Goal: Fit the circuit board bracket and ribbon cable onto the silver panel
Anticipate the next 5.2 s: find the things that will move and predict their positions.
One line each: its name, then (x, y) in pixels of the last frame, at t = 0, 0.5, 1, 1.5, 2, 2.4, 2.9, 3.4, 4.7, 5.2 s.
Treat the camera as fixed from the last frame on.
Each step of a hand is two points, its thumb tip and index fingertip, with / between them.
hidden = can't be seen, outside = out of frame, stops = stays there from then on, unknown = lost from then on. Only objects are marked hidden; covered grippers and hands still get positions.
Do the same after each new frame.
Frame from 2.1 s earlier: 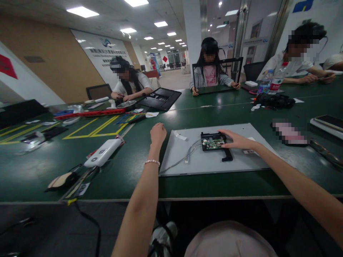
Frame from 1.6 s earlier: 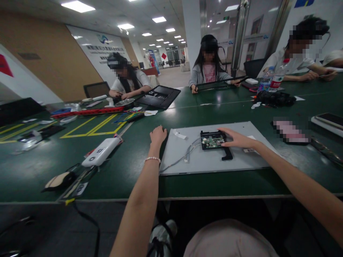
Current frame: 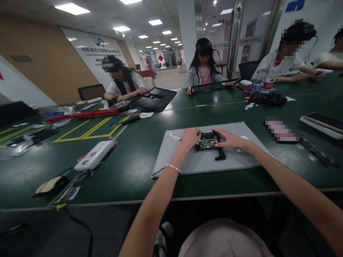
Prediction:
white tape strip: (175, 136) (175, 136) (175, 136) (175, 136) (175, 136) (176, 137) (177, 138) (179, 131) (186, 149) (187, 151)
left hand: (200, 133)/(201, 133) (200, 133)/(202, 132) (200, 133)/(202, 133) (198, 131)/(202, 131) (199, 133)/(201, 131) (182, 128)/(183, 126) (173, 136)/(173, 132) (178, 132)/(181, 130) (183, 147)/(184, 147) (185, 151)/(184, 148)

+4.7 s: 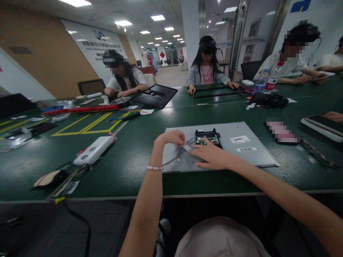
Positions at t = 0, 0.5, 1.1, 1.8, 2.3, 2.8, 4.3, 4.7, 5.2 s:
left hand: (184, 145)/(184, 145) (186, 148)/(184, 146) (187, 149)/(184, 145) (187, 150)/(184, 146) (187, 149)/(185, 145) (190, 142)/(186, 142) (183, 117)/(181, 122) (184, 116)/(180, 125) (187, 119)/(183, 126)
right hand: (197, 166)/(189, 155) (195, 164)/(188, 155) (196, 165)/(190, 158) (210, 139)/(203, 137) (234, 117)/(235, 111) (240, 114)/(249, 106) (240, 117)/(241, 109) (241, 117)/(241, 108) (234, 125)/(234, 115)

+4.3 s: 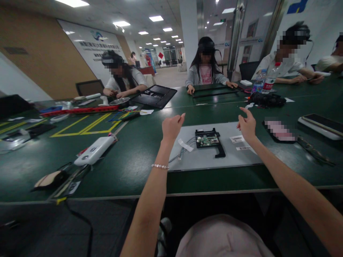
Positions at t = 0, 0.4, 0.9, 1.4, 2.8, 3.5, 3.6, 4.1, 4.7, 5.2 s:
silver metal panel: (211, 146) (211, 146) (211, 146) (211, 146) (211, 146) (210, 146) (210, 146) (210, 146) (205, 146) (190, 148)
black circuit board bracket: (208, 139) (208, 139) (208, 139) (208, 139) (208, 139) (206, 137) (206, 137) (207, 137) (203, 138) (189, 141)
gray ribbon cable: (181, 152) (181, 152) (181, 152) (181, 152) (181, 152) (180, 151) (181, 151) (180, 151) (175, 152) (160, 154)
white tape strip: (185, 146) (185, 146) (185, 146) (185, 146) (185, 146) (185, 145) (186, 145) (185, 145) (180, 145) (165, 147)
left hand: (183, 116)/(181, 121) (185, 116)/(180, 124) (187, 118)/(183, 125) (182, 123)/(186, 128) (237, 157)/(241, 131) (225, 141)/(222, 132) (225, 143)/(222, 135) (235, 152)/(229, 143) (237, 150)/(229, 138) (229, 145)/(222, 137)
right hand: (239, 116)/(240, 108) (240, 115)/(240, 108) (233, 124)/(233, 114) (238, 128)/(234, 130) (238, 154)/(205, 134) (245, 125)/(247, 123) (248, 126)/(250, 127) (249, 126)/(252, 130) (244, 126)/(247, 131) (231, 131)/(233, 132)

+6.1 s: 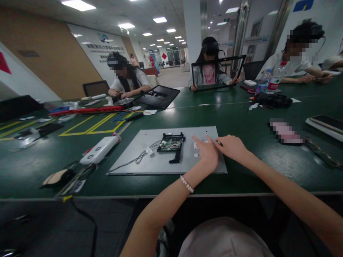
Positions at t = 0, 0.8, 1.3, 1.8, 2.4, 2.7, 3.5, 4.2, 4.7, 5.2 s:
silver metal panel: (173, 150) (165, 150) (162, 150) (158, 150) stops
black circuit board bracket: (171, 144) (162, 145) (159, 145) (155, 145) (156, 144) (153, 139) (150, 137) (151, 135) (151, 135) (148, 137)
gray ribbon cable: (141, 156) (132, 155) (129, 156) (125, 155) (125, 156) (122, 153) (121, 152) (121, 152) (120, 154) (126, 147)
white tape strip: (149, 151) (140, 152) (136, 153) (133, 152) (130, 148) (130, 148) (130, 148) (130, 148) hidden hidden
left hand: (213, 148)/(211, 137) (205, 150)/(202, 143) (199, 148)/(196, 143) (195, 146)/(193, 139) (163, 156)/(155, 147) (159, 148)/(153, 141) (151, 129)/(150, 129) (149, 126)/(150, 127) (151, 125)/(153, 125) unknown
right hand: (216, 142)/(219, 146) (210, 154)/(205, 144) (209, 181)/(197, 150) unknown

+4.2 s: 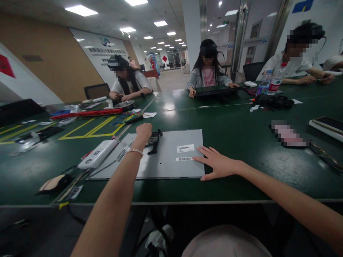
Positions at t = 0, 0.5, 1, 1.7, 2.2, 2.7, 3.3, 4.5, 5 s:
silver metal panel: (156, 153) (156, 153) (156, 153) (156, 153) (156, 153) (156, 153) (156, 153) hidden (174, 154)
black circuit board bracket: (151, 138) (151, 139) (148, 140) (148, 140) (148, 138) (147, 142) (149, 140) hidden (164, 140)
gray ribbon cable: (120, 156) (119, 158) (126, 151) (126, 151) (126, 151) (122, 155) (123, 153) hidden (120, 169)
white tape strip: (127, 149) hidden hidden (146, 120) (144, 125) (140, 131) (148, 131) stops

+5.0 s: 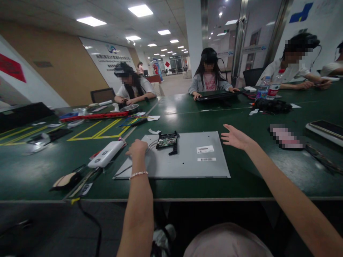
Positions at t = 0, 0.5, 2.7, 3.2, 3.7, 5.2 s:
silver metal panel: (177, 154) (180, 154) (209, 152) (211, 150) (214, 150) (215, 150)
black circuit board bracket: (168, 141) (170, 141) (197, 138) (199, 137) (201, 137) (203, 135)
gray ribbon cable: (126, 168) (128, 169) (177, 150) (179, 149) (182, 149) (183, 149)
left hand: (144, 144)/(139, 143) (145, 143)/(142, 141) (164, 136)/(163, 136) (166, 136)/(166, 136) (167, 135)/(168, 134) (201, 142)/(196, 126)

